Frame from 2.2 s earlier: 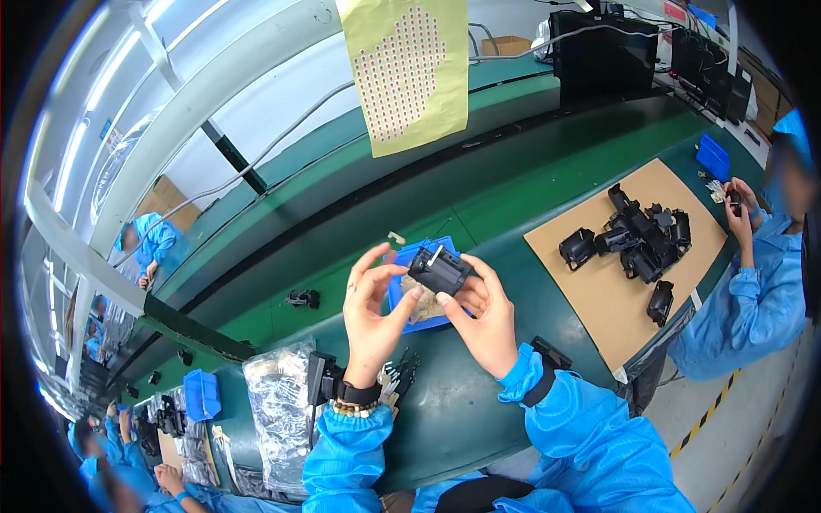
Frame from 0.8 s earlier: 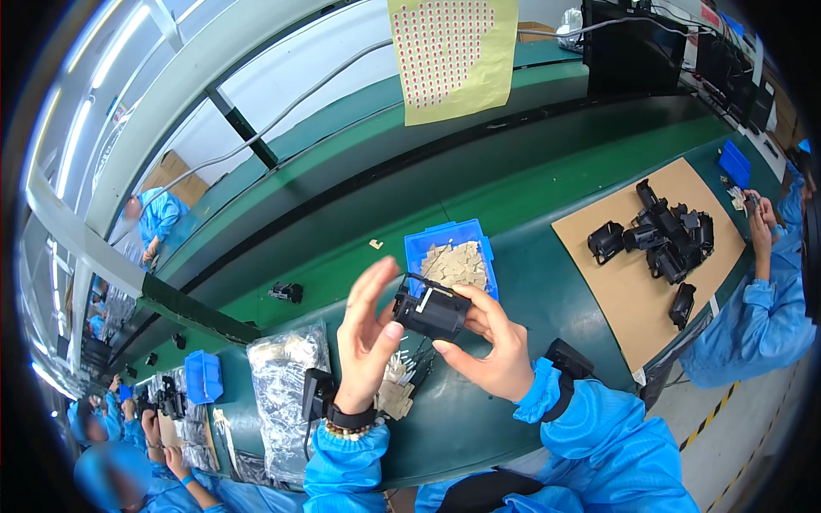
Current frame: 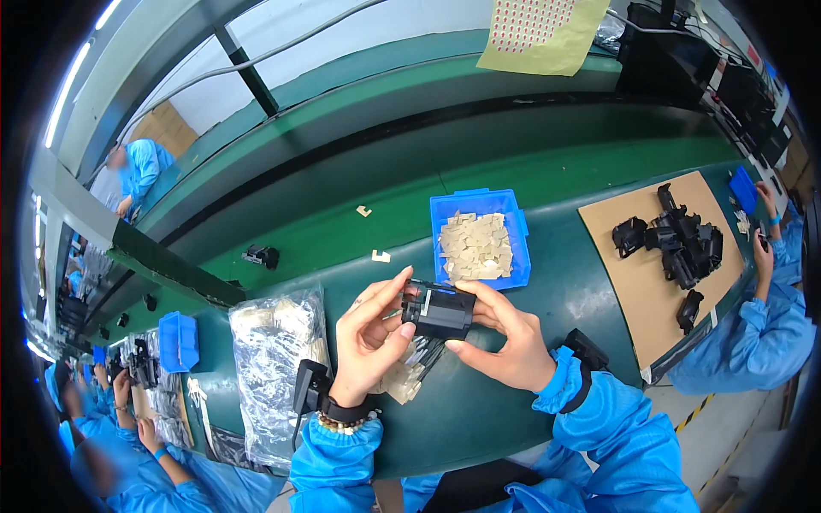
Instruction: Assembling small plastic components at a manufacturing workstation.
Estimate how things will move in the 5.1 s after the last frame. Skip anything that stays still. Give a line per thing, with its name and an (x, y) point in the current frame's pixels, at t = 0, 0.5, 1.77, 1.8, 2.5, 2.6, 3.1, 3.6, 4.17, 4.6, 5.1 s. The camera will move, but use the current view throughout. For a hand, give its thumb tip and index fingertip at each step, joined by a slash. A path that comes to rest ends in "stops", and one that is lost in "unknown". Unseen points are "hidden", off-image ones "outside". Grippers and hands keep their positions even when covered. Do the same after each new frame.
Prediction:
black plastic housing: (439, 310) (430, 321) (475, 309) (477, 302) (407, 203) stops
flexible antenna with thin wire: hidden hidden hidden hidden hidden hidden hidden hidden hidden (429, 323) (441, 345)
left hand: (409, 321)/(402, 266) (408, 320)/(403, 285) (435, 321)/(429, 285) (430, 314)/(424, 277) (320, 214)/(301, 190) (366, 248)/(364, 230) (404, 384)/(395, 371) (410, 377)/(399, 363) (391, 375)/(392, 362) (424, 325)/(421, 316) (453, 340)/(445, 332)
right hand: (453, 346)/(461, 280) (451, 349)/(456, 287) (460, 328)/(456, 287) (462, 322)/(461, 279) (511, 290)/(510, 278) (520, 291)/(517, 280) (502, 304)/(498, 293) (500, 303)/(496, 292) (497, 302)/(495, 293) (476, 317)/(460, 302) (464, 343)/(456, 312)

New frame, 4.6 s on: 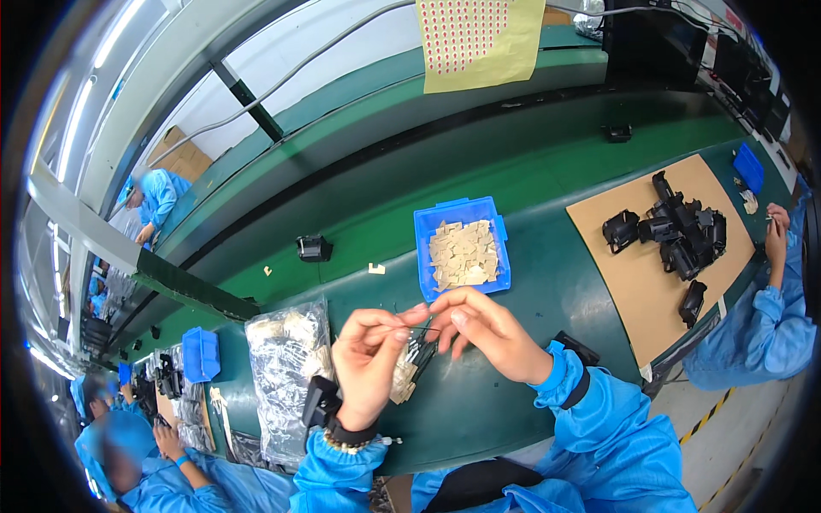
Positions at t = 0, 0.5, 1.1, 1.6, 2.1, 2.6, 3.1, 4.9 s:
black plastic housing: (621, 231) (621, 231) (621, 231) (621, 231) (621, 231) (621, 231) (621, 231) (453, 322)
flexible antenna with thin wire: (408, 328) (423, 348) (424, 372) (420, 357) (421, 358) (422, 337) (419, 328) (446, 350)
left hand: (404, 330)/(400, 322) (436, 343)/(427, 336) (434, 363)/(429, 360) (435, 351)/(429, 348) (434, 351)/(429, 347) (424, 334)/(425, 335) (412, 320)/(411, 317) (439, 357)/(434, 322)
right hand: (451, 321)/(438, 308) (441, 346)/(435, 317) (439, 372)/(436, 355) (438, 356)/(439, 344) (438, 359)/(434, 345) (451, 325)/(454, 317) (576, 237)/(587, 215) (454, 317)/(452, 291)

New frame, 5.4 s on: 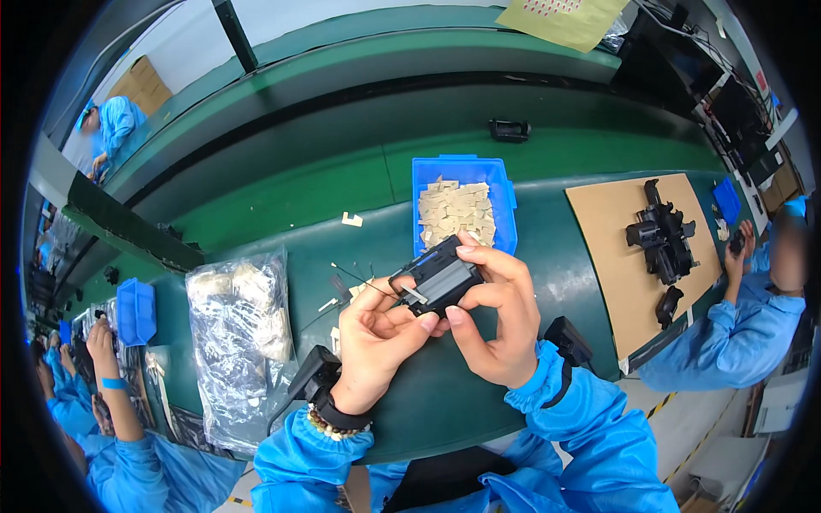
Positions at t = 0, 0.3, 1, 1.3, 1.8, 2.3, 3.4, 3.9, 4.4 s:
flexible antenna with thin wire: (416, 298) (421, 300) (423, 296) (422, 297) (422, 297) (419, 294) (418, 291) (415, 288) (406, 274)
left hand: (430, 320)/(416, 279) (433, 320)/(416, 277) (430, 320)/(418, 273) (430, 320)/(418, 276) (430, 321)/(418, 277) (427, 318)/(416, 275) (424, 315)/(416, 277) (424, 315)/(418, 276) (410, 302)/(405, 265)
right hand: (447, 310)/(459, 305) (454, 304)/(466, 303) (455, 302)/(467, 300) (454, 303)/(466, 301) (454, 305)/(465, 301) (453, 301)/(464, 300) (453, 297)/(463, 294) (466, 288)/(475, 274) (450, 286)/(458, 230)

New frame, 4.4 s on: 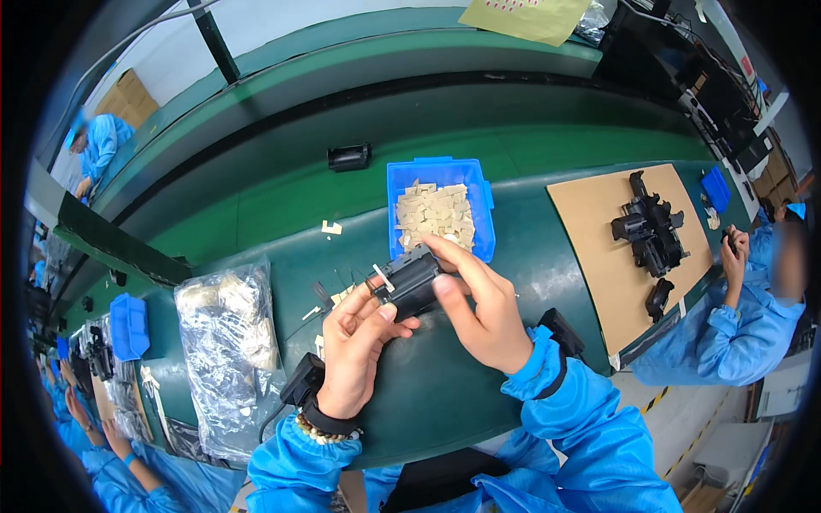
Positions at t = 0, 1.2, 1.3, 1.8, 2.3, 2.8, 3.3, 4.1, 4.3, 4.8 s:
black plastic housing: (410, 282) (399, 286) (399, 286) (399, 284) (491, 208) (470, 227) (428, 260) (401, 290) (398, 297) (397, 296)
flexible antenna with thin wire: (385, 281) (401, 308) (401, 307) (399, 301) (450, 218) (439, 251) (415, 246) (387, 281) (382, 290) (375, 290)
left hand: (390, 309)/(385, 271) (384, 312)/(366, 288) (381, 310)/(366, 286) (377, 303)/(365, 292) (383, 244)/(376, 242) (432, 253)/(416, 224) (374, 262)/(353, 246) (373, 307)/(371, 246) (371, 308)/(367, 258) (373, 298)/(365, 263)
right hand: (428, 292)/(434, 235) (397, 327)/(418, 260) (396, 328)/(418, 260) (397, 324)/(421, 257) (465, 245)/(505, 194) (452, 270)/(488, 206) (422, 302)/(454, 232) (412, 328)/(424, 256) (410, 332)/(419, 263) (411, 329)/(420, 265)

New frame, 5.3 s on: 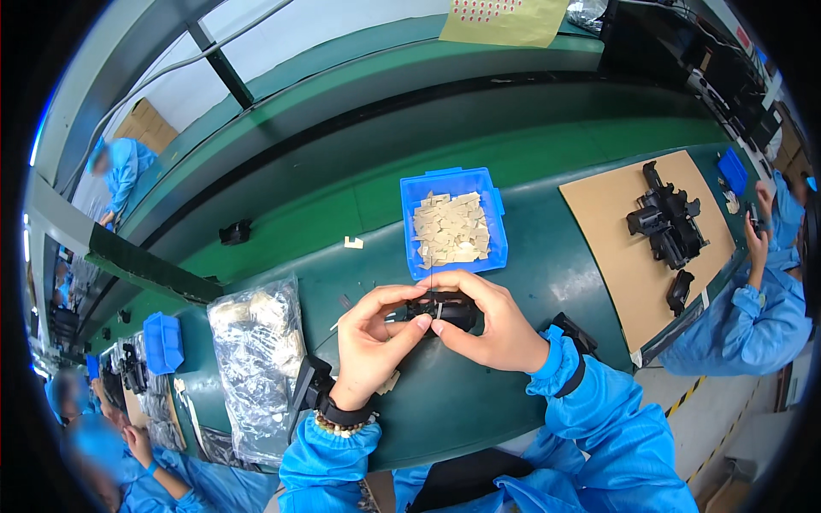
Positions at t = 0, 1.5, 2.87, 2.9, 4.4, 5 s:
black plastic housing: (443, 309) (223, 249) stops
flexible antenna with thin wire: hidden hidden hidden hidden (420, 357) (420, 319)
left hand: (423, 321)/(421, 289) (316, 194)/(304, 171) (393, 359)/(380, 357) (392, 358)/(379, 357) (428, 346)/(422, 341) (409, 313)/(407, 311)
right hand: (438, 325)/(428, 284) (507, 243)/(507, 232) (482, 272)/(479, 264) (481, 272)/(479, 264) (442, 350)/(436, 327) (437, 314)/(432, 307)

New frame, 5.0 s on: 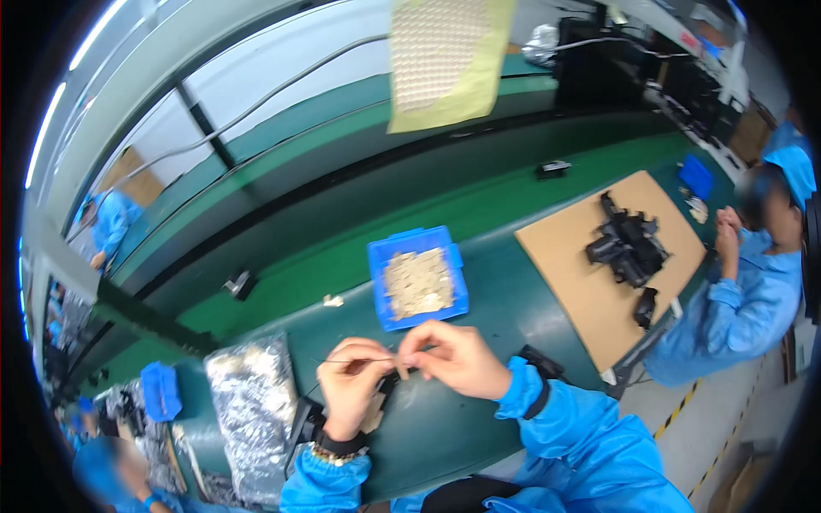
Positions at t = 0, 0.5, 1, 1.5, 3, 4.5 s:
black plastic housing: (604, 249) (604, 249) (604, 249) (604, 249) (451, 301) (409, 330)
flexible antenna with thin wire: (396, 363) (380, 359) (389, 354) (389, 355) (405, 366) (406, 365)
left hand: (387, 358)/(384, 357) (376, 354)/(372, 353) (376, 354)/(376, 352) (378, 353)/(376, 351) (403, 365)/(397, 361) (395, 363)/(380, 331)
right hand: (410, 357)/(405, 352) (392, 364)/(389, 352) (396, 352)/(393, 346) (395, 355)/(395, 346) (474, 260)/(453, 277) (409, 365)/(416, 345)

